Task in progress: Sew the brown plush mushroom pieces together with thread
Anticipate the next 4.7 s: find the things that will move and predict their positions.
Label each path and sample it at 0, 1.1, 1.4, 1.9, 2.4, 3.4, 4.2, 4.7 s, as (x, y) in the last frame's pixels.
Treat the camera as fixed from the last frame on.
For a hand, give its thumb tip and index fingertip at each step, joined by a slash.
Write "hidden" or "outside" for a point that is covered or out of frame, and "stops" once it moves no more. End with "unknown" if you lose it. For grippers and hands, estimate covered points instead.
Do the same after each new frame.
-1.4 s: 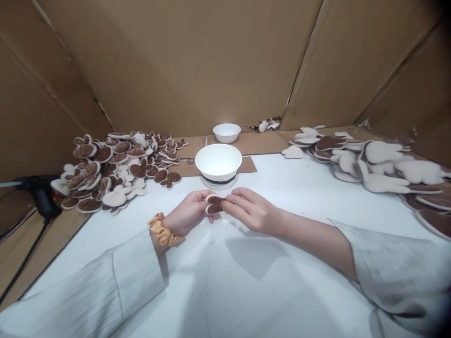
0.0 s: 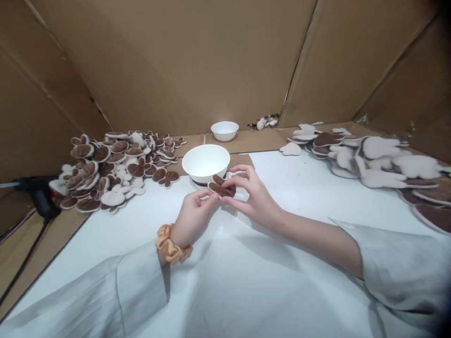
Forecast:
brown and white plush bunny-shaped piece: (223, 188) (231, 196) (229, 202) (230, 196) (238, 182) (232, 194) (240, 184) (235, 185)
left hand: (222, 194)/(219, 203) (222, 195)/(224, 199) (219, 187)/(220, 191) (215, 191)/(218, 193) (222, 207)/(227, 208) (218, 192)/(221, 196) (228, 201)/(227, 204) (228, 192)/(225, 196)
right hand: (223, 198)/(225, 189) (227, 206)/(222, 196) (226, 211)/(224, 189) (228, 208)/(220, 194) (231, 188)/(233, 178) (236, 204)/(225, 188) (233, 189)/(244, 179) (232, 193)/(235, 183)

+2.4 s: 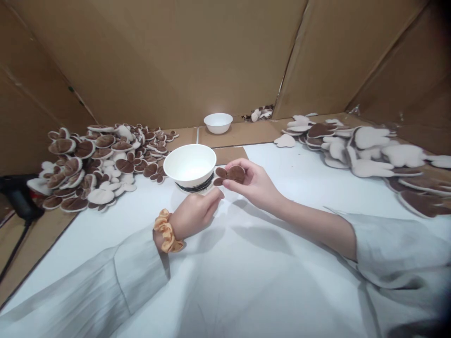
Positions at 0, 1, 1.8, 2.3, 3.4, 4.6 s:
brown and white plush bunny-shaped piece: (232, 176) (226, 188) (234, 177) (229, 178) (224, 182) (225, 182)
left hand: (216, 201)/(221, 202) (211, 186)/(215, 190) (222, 195)/(221, 198) (222, 186)/(219, 190) stops
right hand: (225, 181)/(227, 172) (230, 198)/(219, 182) (227, 182)/(238, 173) (226, 187)/(229, 176) (234, 183)/(231, 178) (226, 194)/(222, 178)

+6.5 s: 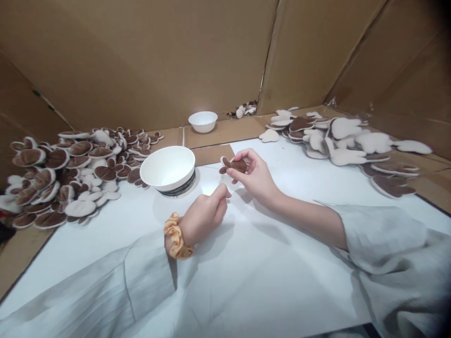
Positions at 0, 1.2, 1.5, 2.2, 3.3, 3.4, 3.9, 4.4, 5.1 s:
brown and white plush bunny-shaped piece: (235, 166) (240, 163) (242, 164) (237, 172) (230, 177) (235, 168) (245, 158) (249, 154) (250, 154)
left hand: (222, 201)/(230, 200) (225, 176)/(225, 179) (228, 182)/(231, 184) (216, 184)/(220, 182) (223, 171)/(222, 176) (225, 170)/(223, 174) (234, 178)/(234, 181) (224, 179)/(227, 156) (234, 187)/(233, 185)
right hand: (227, 171)/(237, 161) (233, 169)/(237, 161) (233, 167)/(241, 161) (234, 181)/(230, 177) (229, 186)/(224, 172) (230, 179)/(229, 172) (236, 163)/(242, 163) (240, 162)/(244, 161) (240, 162)/(246, 153)

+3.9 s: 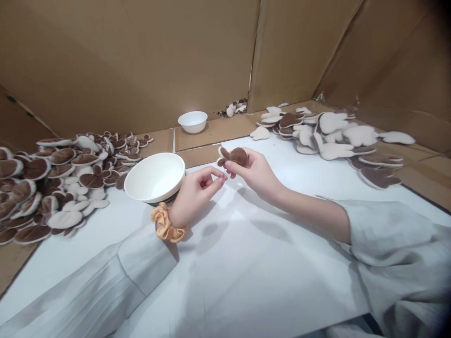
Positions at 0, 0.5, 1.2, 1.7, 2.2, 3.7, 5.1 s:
brown and white plush bunny-shaped piece: (235, 158) (239, 154) (239, 153) (232, 164) (224, 186) (232, 164) (238, 154)
left hand: (224, 179)/(225, 182) (215, 181)/(216, 157) (224, 189)/(223, 186) (225, 183)/(227, 188) (212, 171)/(214, 177) (223, 184)/(222, 178) (221, 170)/(223, 178)
right hand: (225, 164)/(231, 163) (230, 162)/(234, 161) (229, 163)/(235, 153) (227, 174)/(228, 164) (222, 199)/(223, 193) (223, 173)/(226, 174) (228, 163)/(231, 154)

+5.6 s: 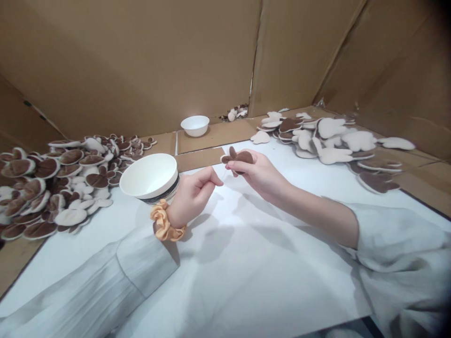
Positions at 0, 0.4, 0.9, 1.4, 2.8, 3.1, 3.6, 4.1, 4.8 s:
brown and white plush bunny-shaped piece: (239, 159) (244, 153) (226, 162) (224, 167) (213, 201) (216, 188) (219, 178) (217, 176) (219, 183)
white bowl wound with black thread: (149, 178) (149, 178) (158, 174) (164, 155) stops
left hand: (212, 182)/(219, 189) (226, 209)/(239, 209) (169, 192)/(178, 174) (197, 172)/(195, 170) (217, 188)/(215, 201) (212, 179)/(209, 192) (211, 189)/(209, 187) (199, 177)/(203, 174) (217, 190)/(214, 185)
right hand: (227, 167)/(239, 167) (237, 155)/(239, 154) (226, 168)/(221, 161) (220, 175)/(223, 164) (219, 205)/(214, 193) (221, 193)/(219, 178) (222, 181)/(236, 173) (222, 180)/(229, 166) (218, 193)/(220, 189)

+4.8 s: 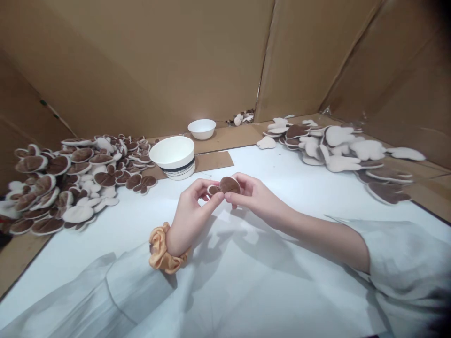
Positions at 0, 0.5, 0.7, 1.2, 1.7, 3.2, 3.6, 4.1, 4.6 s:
brown and white plush bunny-shaped piece: (226, 187) (230, 194) (231, 194) (223, 191) (220, 204) (216, 197) (219, 202) (217, 196) (220, 192)
left hand: (225, 193)/(221, 188) (226, 197)/(222, 197) (224, 199)/(220, 200) (221, 195)/(212, 197) (221, 203)/(218, 188) (217, 198)/(212, 188) (220, 203)/(216, 190) (216, 196)/(213, 185) (222, 197)/(218, 190)
right hand: (225, 196)/(227, 193) (233, 194)/(241, 194) (236, 194)/(243, 196) (226, 197)/(226, 185) (225, 199)/(220, 192) (221, 200)/(223, 202) (221, 202)/(223, 206) (221, 205)/(226, 197) (224, 203)/(226, 193)

